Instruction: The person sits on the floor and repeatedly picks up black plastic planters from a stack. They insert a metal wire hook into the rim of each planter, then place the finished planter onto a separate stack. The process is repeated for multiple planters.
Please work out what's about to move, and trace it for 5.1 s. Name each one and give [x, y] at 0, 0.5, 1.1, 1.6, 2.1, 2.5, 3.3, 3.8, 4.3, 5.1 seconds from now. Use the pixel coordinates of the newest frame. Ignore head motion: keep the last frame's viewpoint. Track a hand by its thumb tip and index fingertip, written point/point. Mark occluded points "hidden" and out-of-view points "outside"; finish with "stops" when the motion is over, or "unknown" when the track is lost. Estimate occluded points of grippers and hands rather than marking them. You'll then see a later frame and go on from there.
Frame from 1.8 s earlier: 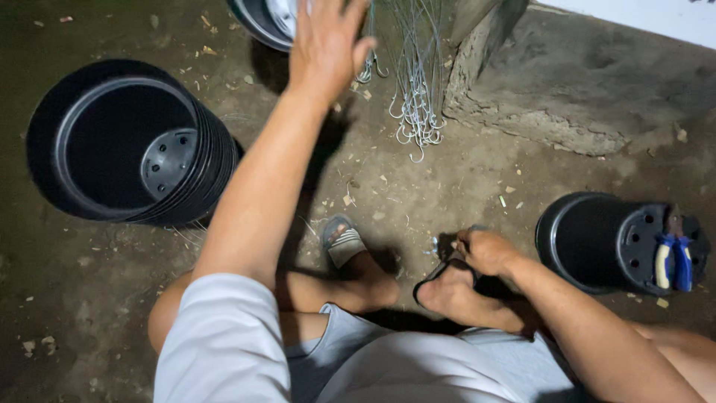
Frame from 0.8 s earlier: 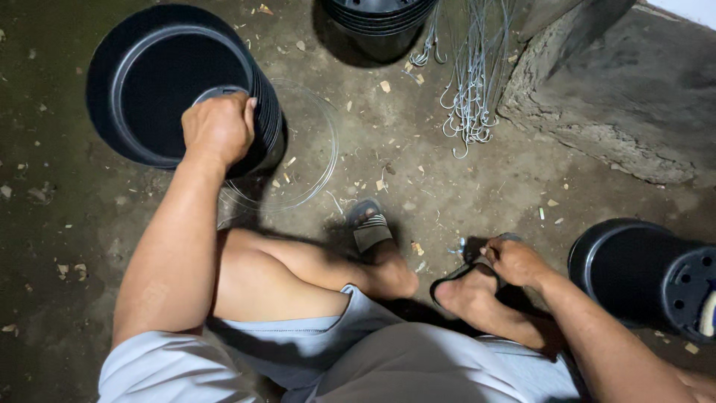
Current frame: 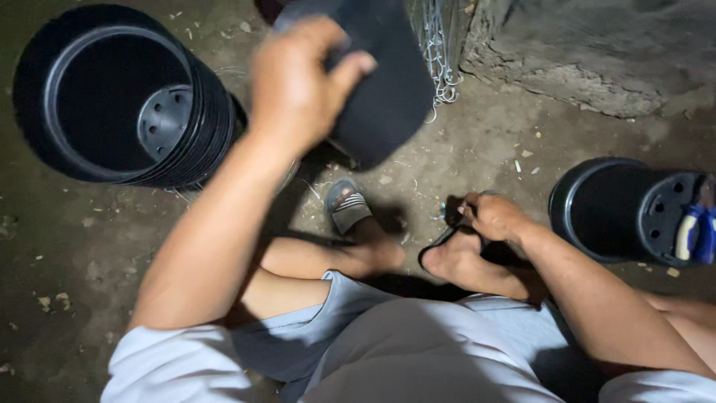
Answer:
black plastic planter: [367, 73] [385, 121] [379, 122] [376, 121] [375, 117] [378, 117] [383, 126] [436, 137] [443, 139] [432, 117]
small metal piercing tool: [467, 209] [447, 172] [419, 136] [415, 134] hidden hidden [504, 167] [515, 151] [496, 154] [463, 160]
left hand: [364, 67]/[339, 45] [400, 126]/[397, 115] [393, 125]/[395, 116] [392, 128]/[394, 113] [412, 127]/[404, 111] [409, 138]/[412, 115] [400, 129]/[390, 103] [427, 216]/[424, 202] [419, 214]/[420, 213] [426, 138]/[422, 125]
right hand: [462, 210]/[466, 205] [449, 177]/[446, 165] [412, 138]/[413, 129] [409, 138]/[409, 131] [419, 139]/[425, 133] [421, 137]/[426, 130] [495, 162]/[493, 164] [501, 143]/[499, 149] [511, 142]/[507, 150] [459, 162]/[455, 151]

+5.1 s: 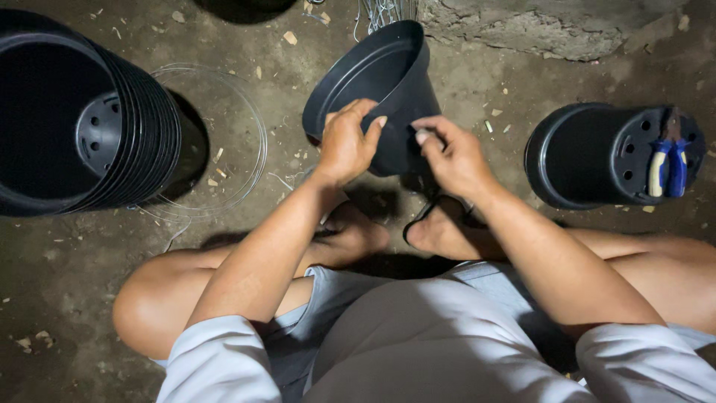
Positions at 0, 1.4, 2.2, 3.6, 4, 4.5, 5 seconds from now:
black plastic planter: [378, 98] [372, 94] [376, 97] [430, 108] [423, 121] [428, 118] [429, 119]
small metal piercing tool: [426, 135] hidden hidden hidden hidden hidden [510, 125]
left hand: [383, 119]/[378, 105] [390, 135]/[388, 105] [391, 136]/[396, 103] [367, 127]/[344, 102] [360, 144]/[354, 139] [409, 198]/[407, 191] [407, 195]/[404, 195]
right hand: [422, 138]/[417, 127] [406, 132]/[413, 131] [404, 134]/[410, 125] [508, 105]/[502, 101] [488, 118]/[485, 104] [494, 109]/[493, 106] [528, 104]/[506, 119]

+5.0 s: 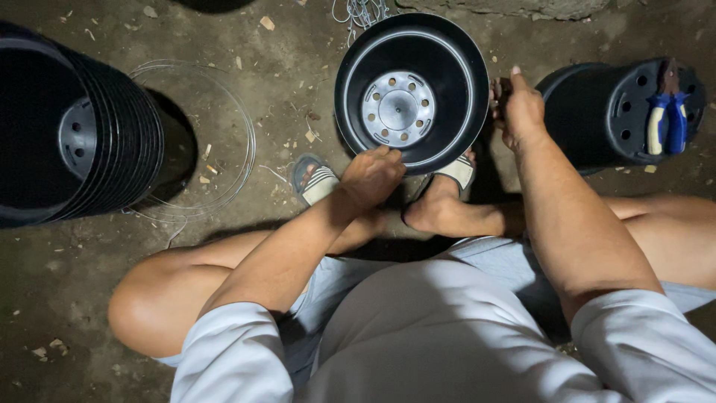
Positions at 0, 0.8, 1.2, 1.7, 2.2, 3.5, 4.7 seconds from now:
black plastic planter: [412, 94] [378, 89] [369, 84] [368, 84] [367, 86] [368, 91] outside
small metal piercing tool: [499, 92] [468, 81] [413, 114] [410, 117] [400, 117] [442, 158] [459, 162]
left hand: [397, 176]/[394, 176] [389, 116]/[386, 100] [382, 109]/[374, 93] [382, 111]/[374, 93] [388, 117]/[390, 93] [379, 117]/[381, 81] outside
right hand: [516, 67]/[494, 86] [466, 82]/[460, 72] [403, 116]/[404, 106] [399, 118]/[399, 108] [400, 120]/[409, 121] [445, 152]/[442, 162] [456, 163]/[459, 159]

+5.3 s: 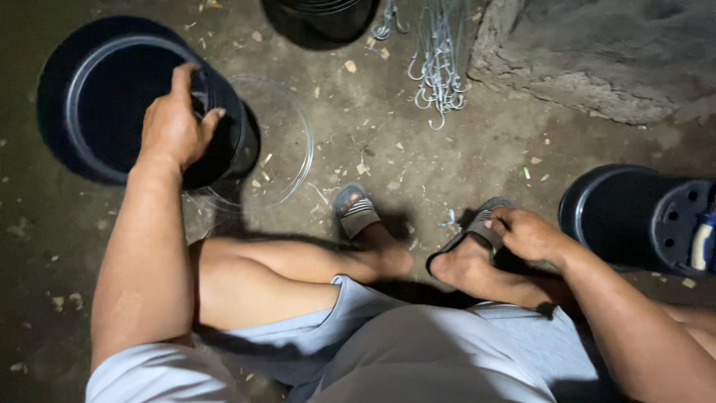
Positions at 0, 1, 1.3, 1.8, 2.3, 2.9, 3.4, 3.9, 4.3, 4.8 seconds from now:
black plastic planter: [125, 101] [219, 44] [403, 94] [414, 136] [408, 134] [405, 135] [402, 130] [411, 135] [411, 136] [439, 142]
small metal piercing tool: [493, 223] [496, 219] [492, 213] [467, 173] [439, 150] [439, 149] [452, 146] [466, 142] [478, 139] hidden
left hand: [219, 115]/[200, 93] [237, 49]/[201, 25] [406, 108]/[392, 76] [417, 141]/[414, 120] [420, 144]/[418, 125] [420, 143]/[418, 125] [427, 147]/[425, 128] [429, 150]/[432, 130] [410, 141]/[409, 124] [446, 205]/[456, 190]
right hand: [491, 226]/[492, 221] [492, 219]/[493, 218] [488, 213]/[490, 213] [462, 177]/[461, 168] [432, 152]/[432, 149] [432, 152]/[432, 148] [442, 149]/[448, 149] [444, 151]/[449, 141] [471, 142]/[473, 140] [504, 152]/[504, 156]

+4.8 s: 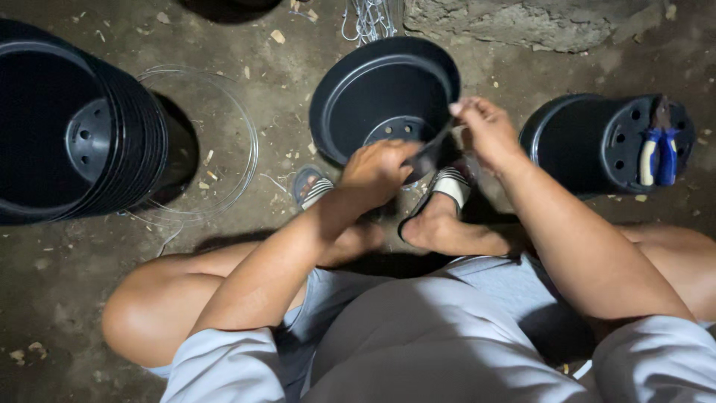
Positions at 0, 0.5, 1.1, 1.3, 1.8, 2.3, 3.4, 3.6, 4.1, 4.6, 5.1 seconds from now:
black plastic planter: [385, 110] [425, 117] [399, 112] [386, 98] [385, 99] [385, 101] [382, 99] [388, 104] [399, 104] [397, 98] [394, 114]
small metal piercing tool: hidden hidden [479, 98] [426, 129] [416, 135] [415, 135] hidden hidden hidden [470, 129] [476, 107]
left hand: [406, 175]/[414, 157] [386, 188]/[395, 184] [406, 151]/[407, 138] [395, 134]/[392, 123] [394, 132]/[392, 120] [394, 132]/[391, 118] [405, 141]/[410, 111] [414, 147]/[424, 119] [431, 152]/[422, 141] [411, 124]/[398, 115] [368, 123]/[361, 99]
right hand: [456, 106]/[457, 111] [503, 95]/[500, 109] [481, 97]/[473, 95] [429, 129]/[427, 123] [413, 135]/[412, 130] [411, 138]/[411, 131] [421, 135]/[429, 129] [426, 142]/[433, 138] [451, 146]/[460, 143] [469, 131]/[465, 128] [457, 111]/[462, 97]

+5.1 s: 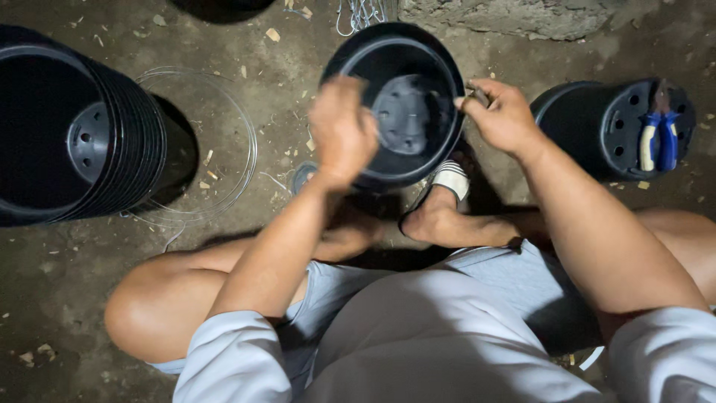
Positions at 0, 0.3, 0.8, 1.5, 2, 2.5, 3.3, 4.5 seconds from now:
black plastic planter: [394, 105] [395, 112] [395, 94] [393, 94] [364, 95] [368, 91] [362, 94] [381, 103]
small metal piercing tool: [478, 96] [471, 79] [475, 88] [479, 99] [434, 90] [402, 112] hidden hidden
left hand: [367, 114]/[360, 90] [325, 113]/[322, 96] [377, 146]/[371, 130] [390, 177]/[388, 174] [375, 102]/[366, 92] [377, 98]/[367, 86] [380, 108]/[372, 84] [394, 130]/[393, 96]
right hand: [458, 101]/[464, 86] [461, 88]/[456, 69] [479, 73]/[473, 69] [489, 79]/[478, 84] [435, 93]/[428, 79] [394, 116]/[394, 104] [397, 116]/[404, 112] [418, 131]/[430, 132]

